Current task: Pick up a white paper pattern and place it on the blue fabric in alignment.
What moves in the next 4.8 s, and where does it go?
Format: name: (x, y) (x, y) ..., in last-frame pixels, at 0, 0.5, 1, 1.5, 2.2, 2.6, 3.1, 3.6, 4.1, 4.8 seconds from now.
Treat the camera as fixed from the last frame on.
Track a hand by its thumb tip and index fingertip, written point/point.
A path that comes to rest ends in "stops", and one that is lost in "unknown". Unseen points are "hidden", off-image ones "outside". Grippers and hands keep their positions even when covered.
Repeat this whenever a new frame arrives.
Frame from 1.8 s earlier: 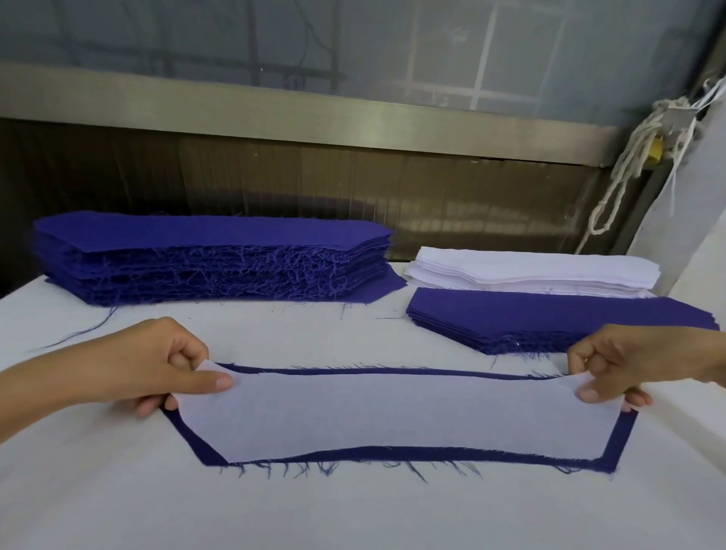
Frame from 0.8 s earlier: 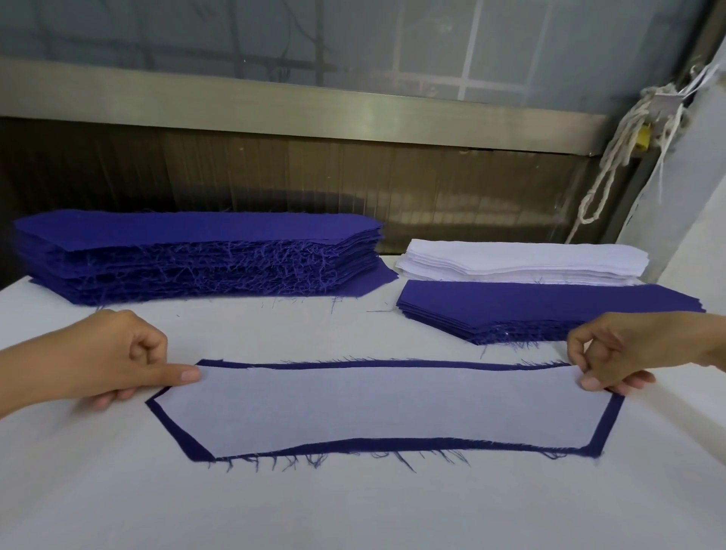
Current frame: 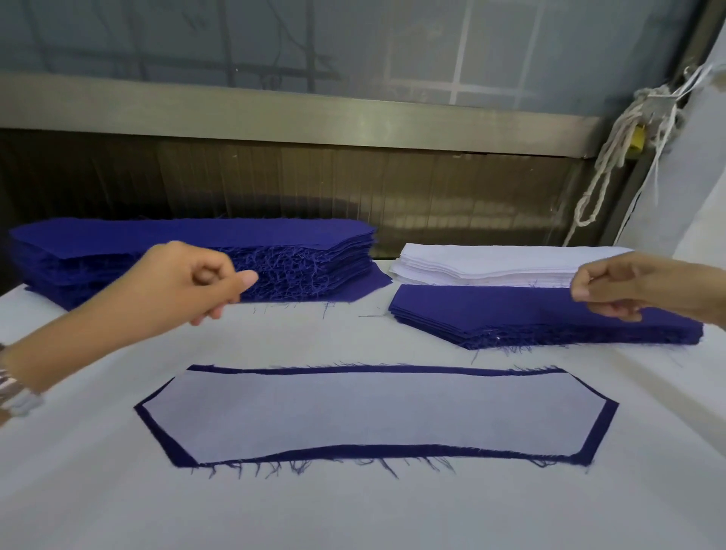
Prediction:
white paper pattern: (516, 259) (516, 259) (516, 259) (516, 259) (517, 255) (518, 252) (521, 255) (526, 231) (467, 265) (383, 401)
left hand: (254, 277)/(237, 302) (411, 248)/(413, 247) (433, 242)/(431, 252) (441, 245)/(435, 243) (439, 247)/(435, 244) (439, 247)/(434, 246) (440, 244)/(441, 242) (441, 204)/(433, 213) (338, 229)/(334, 243) (210, 361)/(170, 389)
right hand: (572, 300)/(582, 310) (609, 245)/(604, 251) (626, 247)/(627, 257) (625, 249)/(619, 252) (604, 245)/(607, 246) (619, 235)/(611, 241) (626, 244)/(626, 247) (642, 215)/(640, 215) (599, 265)/(588, 270) (535, 379)/(531, 383)

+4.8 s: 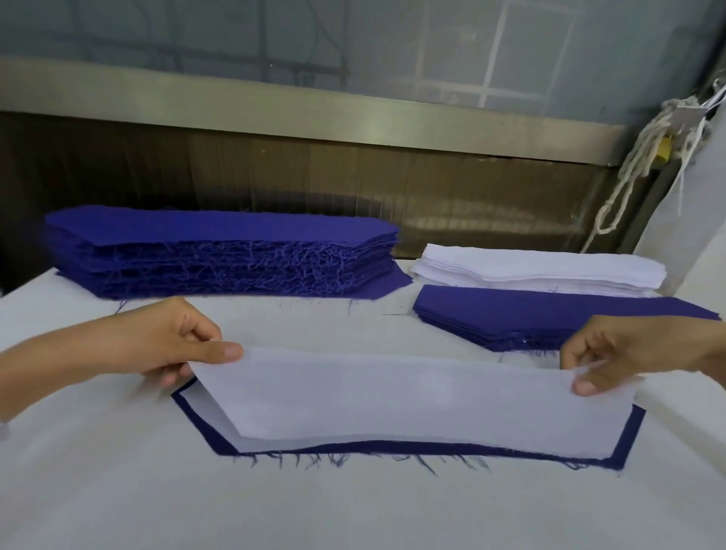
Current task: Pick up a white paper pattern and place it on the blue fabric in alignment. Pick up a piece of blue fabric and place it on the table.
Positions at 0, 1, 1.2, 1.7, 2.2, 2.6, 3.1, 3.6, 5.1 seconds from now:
blue fabric piece: (225, 226) (225, 226) (225, 226) (225, 226) (225, 226) (225, 226) (225, 226) (225, 226) (245, 199)
left hand: (244, 353)/(205, 378) (229, 381)/(179, 384) (233, 380)/(187, 381) (216, 390)/(169, 381) (237, 315)/(216, 331) (249, 245)/(242, 252) (238, 215)/(238, 211) (241, 221)/(239, 207) (158, 180)/(145, 173)
right hand: (562, 384)/(557, 388) (559, 389)/(568, 388) (573, 395)/(583, 392) (601, 395)/(617, 389) (579, 343)/(602, 356) (478, 268)/(476, 279) (376, 214)/(383, 218) (365, 217)/(369, 215) (394, 178)/(394, 175)

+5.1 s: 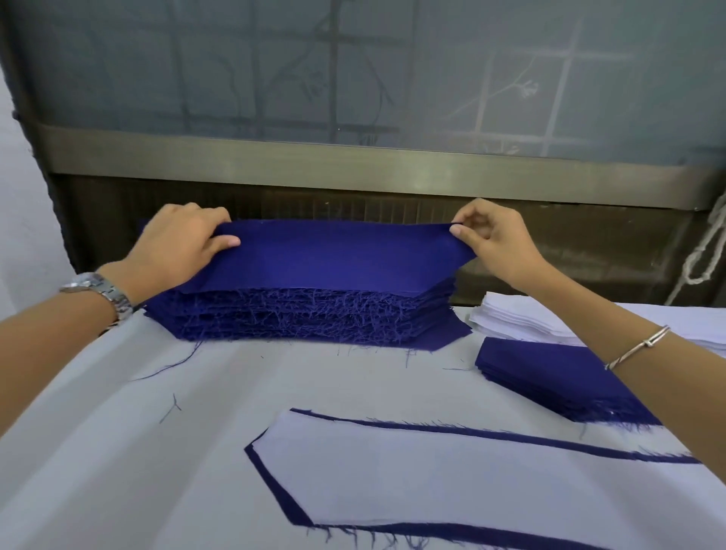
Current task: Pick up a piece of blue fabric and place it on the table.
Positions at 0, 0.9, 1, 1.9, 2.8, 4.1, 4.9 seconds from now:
blue fabric piece: (318, 256) (475, 412) (477, 439) (494, 484) (501, 490) (494, 491) (506, 493)
left hand: (237, 234)/(226, 227) (305, 363)/(295, 370) (314, 385)/(297, 391) (312, 420)/(271, 417) (319, 438)/(316, 394) (287, 445)/(294, 435) (294, 449)/(286, 437)
right hand: (454, 228)/(455, 226) (675, 402)/(669, 392) (691, 425)/(684, 412) (662, 460)/(652, 461) (716, 480)/(699, 466) outside/(707, 482) outside

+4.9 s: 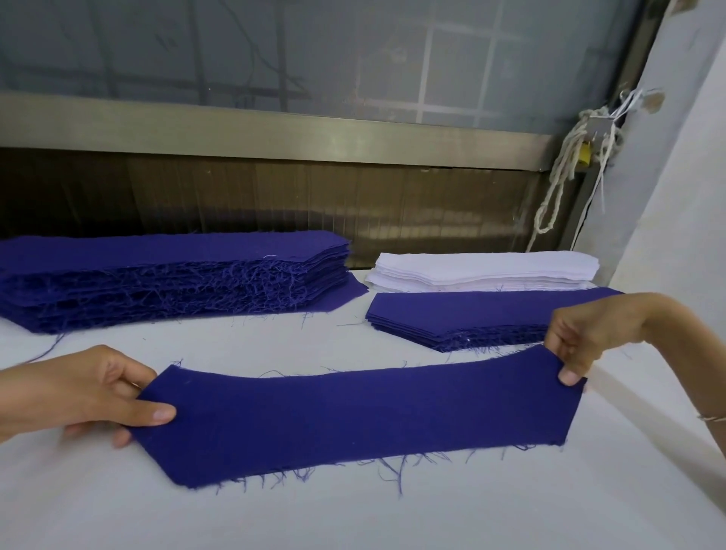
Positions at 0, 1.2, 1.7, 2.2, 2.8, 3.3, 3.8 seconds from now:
blue fabric piece: (369, 415) (447, 296) (505, 292) (498, 306) stops
left hand: (171, 418)/(173, 413) (322, 297)/(307, 308) (395, 288)/(388, 300) (391, 304)/(380, 313) (391, 304)/(378, 317) (392, 305)/(376, 321) (387, 294)/(372, 311)
right hand: (561, 388)/(560, 387) (587, 255)/(595, 255) (625, 285)/(637, 290) (628, 301)/(644, 315) (633, 306)/(642, 316) (640, 312)/(643, 316) (631, 298)/(638, 295)

